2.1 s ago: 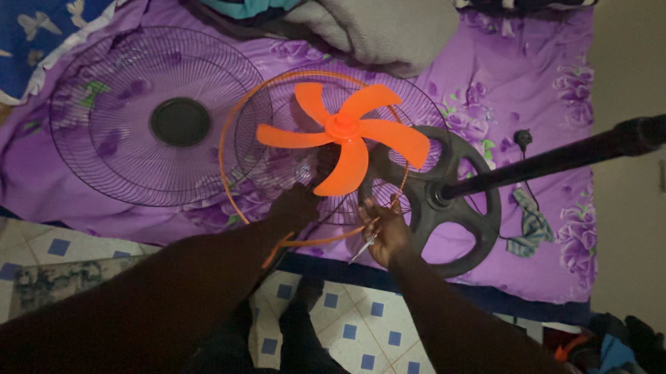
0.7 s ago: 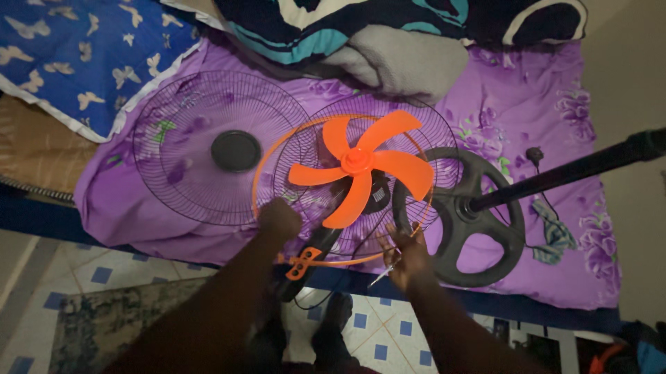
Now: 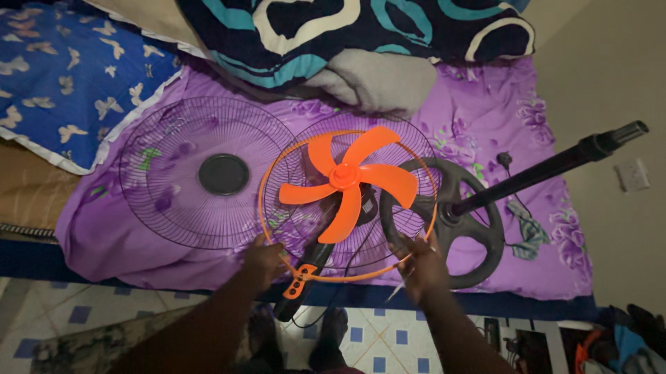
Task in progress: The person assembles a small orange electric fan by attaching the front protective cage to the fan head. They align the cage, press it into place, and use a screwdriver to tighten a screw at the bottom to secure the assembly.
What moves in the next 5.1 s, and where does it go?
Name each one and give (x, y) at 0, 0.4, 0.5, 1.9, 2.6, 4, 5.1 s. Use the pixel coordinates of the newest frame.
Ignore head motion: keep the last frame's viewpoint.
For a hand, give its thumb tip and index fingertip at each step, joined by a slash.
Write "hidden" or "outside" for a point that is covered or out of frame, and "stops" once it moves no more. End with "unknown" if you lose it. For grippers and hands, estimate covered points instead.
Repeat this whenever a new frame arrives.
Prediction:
orange plastic rim ring: (349, 205) (356, 192) (363, 178) (329, 167) (333, 174) (462, 182) (477, 209)
black wire front fan cage: (215, 172) (215, 172) (215, 172) (211, 173) (220, 160) (338, 165) (336, 178)
small screwdriver: (396, 290) hidden hidden (382, 279) (343, 293) hidden hidden
left hand: (284, 243)/(274, 225) (297, 259)/(296, 248) (300, 259)/(303, 245) (168, 237)/(160, 237) (159, 206)/(152, 194) (386, 196)/(377, 156) (385, 217)/(378, 177)
right hand: (416, 237)/(419, 226) (435, 205)/(439, 206) (435, 198)/(439, 199) (400, 218)/(406, 203) (378, 245)/(393, 235) (507, 232)/(522, 220) (574, 252)/(581, 231)

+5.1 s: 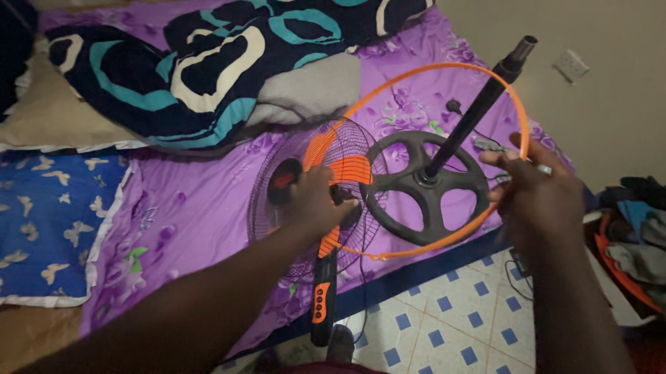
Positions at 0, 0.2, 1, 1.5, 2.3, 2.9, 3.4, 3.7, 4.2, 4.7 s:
orange plastic rim ring: (418, 160) (400, 166) (388, 190) (357, 220) (369, 213) (376, 206) (375, 195) (366, 196) (321, 202) (353, 195)
black wire front fan cage: (302, 192) (303, 197) (297, 202) (288, 221) (295, 220) (308, 208) (305, 202) (286, 203) (218, 198) (213, 211)
small screwdriver: hidden hidden (469, 271) (444, 291) (410, 318) (401, 317) (393, 317) (399, 311) (377, 286) (451, 276)
left hand: (355, 205)/(332, 174) (346, 212)/(310, 179) (349, 258)/(323, 205) (328, 272)/(323, 221) (341, 268)/(329, 215) (364, 265)/(334, 203) (342, 243)/(337, 197) (320, 227)/(288, 183) (203, 183)/(184, 187) (203, 178)/(185, 180)
right hand: (508, 156)/(510, 135) (476, 157)/(474, 134) (455, 195)/(456, 185) (410, 238)/(417, 219) (400, 260)/(396, 259) (377, 287)/(388, 274) (377, 272)/(374, 271) (392, 259)/(392, 246) (367, 228)/(379, 195) (444, 219)/(446, 170)

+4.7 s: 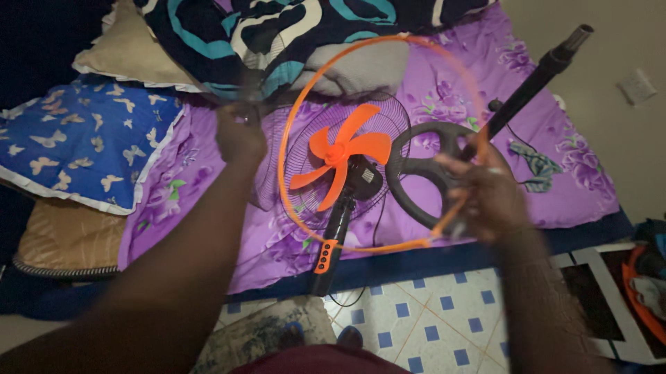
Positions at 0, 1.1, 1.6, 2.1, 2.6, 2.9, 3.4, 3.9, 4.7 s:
orange plastic rim ring: (383, 143) (355, 130) (327, 138) (325, 141) (319, 158) (322, 158) (322, 155) (327, 153) (342, 154)
black wire front fan cage: (257, 140) (323, 151) (316, 148) (317, 157) (315, 153) (317, 152) (316, 150) (320, 150) (334, 148)
small screwdriver: (457, 229) (428, 201) (389, 192) (373, 187) hidden hidden hidden hidden hidden
left hand: (256, 108)/(240, 107) (329, 216)/(304, 191) (251, 173)/(252, 173) (301, 170)/(290, 176) (316, 140)/(322, 155) (293, 163)/(306, 178) (282, 176)/(297, 188) (273, 180)/(276, 196) (277, 194)/(291, 197)
right hand: (462, 173)/(474, 135) (434, 145)/(437, 121) (388, 136)/(391, 116) (377, 141)/(380, 144) (368, 159)/(376, 154) (381, 144)/(386, 143) (382, 138)/(393, 133) (354, 133)/(387, 132) (379, 133)/(403, 119)

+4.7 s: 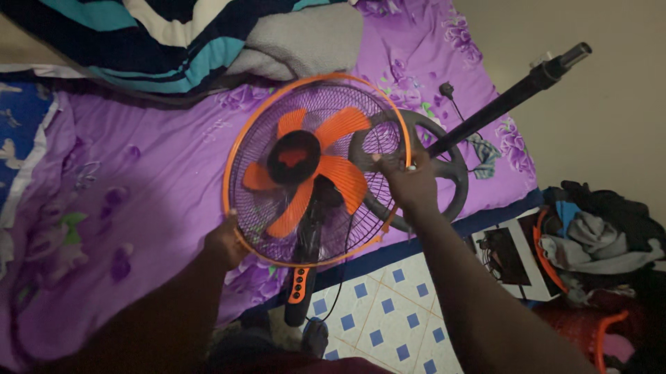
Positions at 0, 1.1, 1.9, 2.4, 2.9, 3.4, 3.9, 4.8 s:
orange plastic rim ring: (316, 169) (311, 172) (319, 172) (316, 174) (311, 173) (311, 174) (309, 173) (296, 190)
black wire front fan cage: (309, 166) (305, 166) (311, 167) (308, 169) (302, 168) (303, 169) (303, 166) (300, 179)
fan head with orange blades: (316, 181) (315, 180) (319, 180) (316, 184) (310, 183) (311, 185) (312, 183) (290, 194)
small screwdriver: hidden hidden hidden (409, 206) (404, 211) hidden hidden (372, 262)
left hand: (234, 215)/(251, 215) (234, 206)/(244, 210) (255, 200)/(251, 210) (253, 199)/(258, 213) (241, 200)/(257, 207) (236, 202)/(247, 214) (246, 187)/(264, 195) (191, 155)/(189, 163)
right hand: (374, 158)/(397, 136) (387, 149)/(403, 158) (400, 140)/(414, 143) (400, 154)/(395, 159) (396, 153)/(389, 162) (397, 145)/(397, 157) (389, 162)/(387, 123) (384, 193)/(375, 196)

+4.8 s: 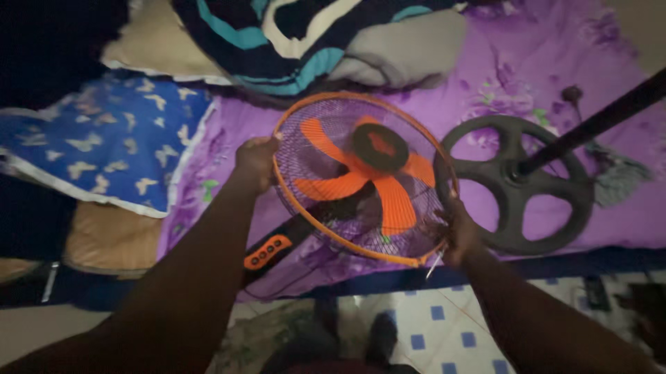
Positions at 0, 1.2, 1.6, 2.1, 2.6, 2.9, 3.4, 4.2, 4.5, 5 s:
orange plastic rim ring: (364, 179) (364, 183) (354, 181) (342, 183) (332, 188) (329, 187) (316, 189) (287, 183) (283, 187) (276, 186)
black wire front fan cage: (369, 167) (372, 173) (361, 172) (348, 173) (336, 177) (330, 177) (315, 179) (282, 169) (277, 175) (269, 174)
fan head with orange blades: (359, 183) (362, 187) (353, 185) (341, 185) (331, 190) (328, 190) (316, 193) (291, 187) (288, 190) (282, 189)
small screwdriver: (434, 264) (428, 266) (421, 268) (421, 267) (433, 270) (434, 264) (419, 263) hidden hidden (367, 218)
left hand: (280, 136)/(278, 142) (286, 134)/(284, 139) (270, 131)/(273, 135) (256, 148)/(254, 146) (235, 166)/(237, 160) (233, 177)/(233, 171) (218, 187)/(218, 184) (209, 195)/(214, 208) (204, 200)/(214, 214) (206, 206)/(215, 216)
right hand: (455, 193)/(447, 198) (442, 208)/(423, 210) (437, 202)/(418, 212) (424, 202)/(410, 215) (412, 204)/(421, 191) (408, 198)/(420, 191) (390, 192)/(410, 185) (355, 169)/(362, 162) (351, 169)/(357, 163) (338, 162)/(356, 155)

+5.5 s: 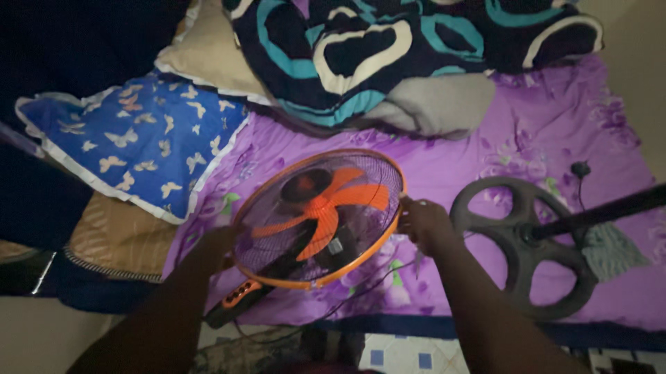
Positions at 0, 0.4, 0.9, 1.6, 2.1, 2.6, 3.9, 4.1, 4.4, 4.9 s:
orange plastic rim ring: (318, 218) (319, 208) (315, 205) (317, 211) (317, 210) (318, 210) (316, 213) (319, 210) (318, 212) (316, 216)
small screwdriver: (413, 251) (417, 243) (413, 247) (413, 259) (403, 287) hidden (359, 274) stops
left hand: (244, 223)/(241, 235) (233, 249)/(229, 238) (227, 257)/(224, 244) (233, 247)/(232, 245) (252, 277)/(246, 269) (257, 276)/(256, 273) (310, 259)/(314, 259) (310, 257)/(314, 257) (306, 259)/(312, 258) (302, 260)/(311, 262)
right hand: (399, 202)/(395, 204) (403, 189)/(395, 207) (406, 190)/(395, 192) (404, 199)/(392, 205) (381, 227)/(379, 233) (356, 238)/(364, 244) (384, 263)/(381, 262) (369, 267)/(370, 262) (369, 258)/(366, 263) (368, 261)/(374, 254)

